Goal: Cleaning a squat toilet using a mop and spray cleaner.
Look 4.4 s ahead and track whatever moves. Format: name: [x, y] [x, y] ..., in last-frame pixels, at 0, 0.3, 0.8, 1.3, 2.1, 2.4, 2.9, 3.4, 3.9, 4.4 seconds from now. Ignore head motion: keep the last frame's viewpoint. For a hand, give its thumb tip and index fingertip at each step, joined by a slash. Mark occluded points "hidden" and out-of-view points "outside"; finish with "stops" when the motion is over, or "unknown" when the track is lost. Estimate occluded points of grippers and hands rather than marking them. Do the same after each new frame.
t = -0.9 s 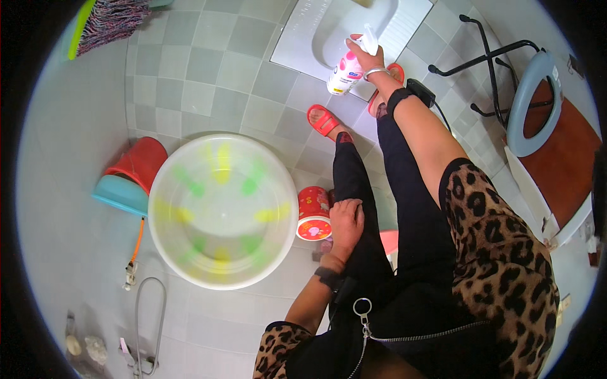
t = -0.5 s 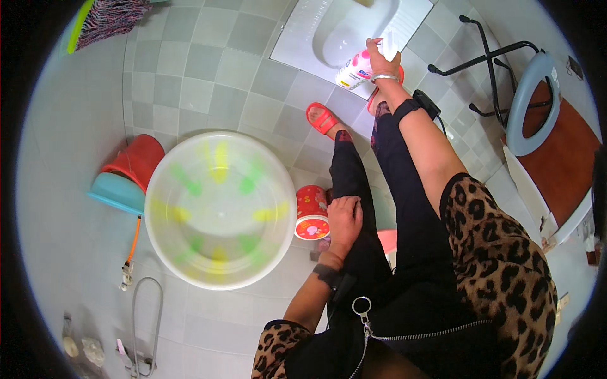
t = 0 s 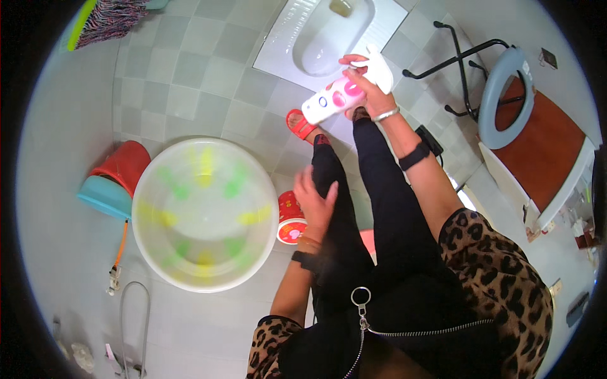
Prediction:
white and pink spray bottle: [343, 94] [356, 125] [415, 356] hidden hidden hidden hidden hidden hidden hidden
left hand: [334, 184]/[310, 167] [348, 157]/[309, 119] outside/[310, 237] unknown
right hand: [349, 73]/[362, 46] [361, 101]/[350, 68] unknown

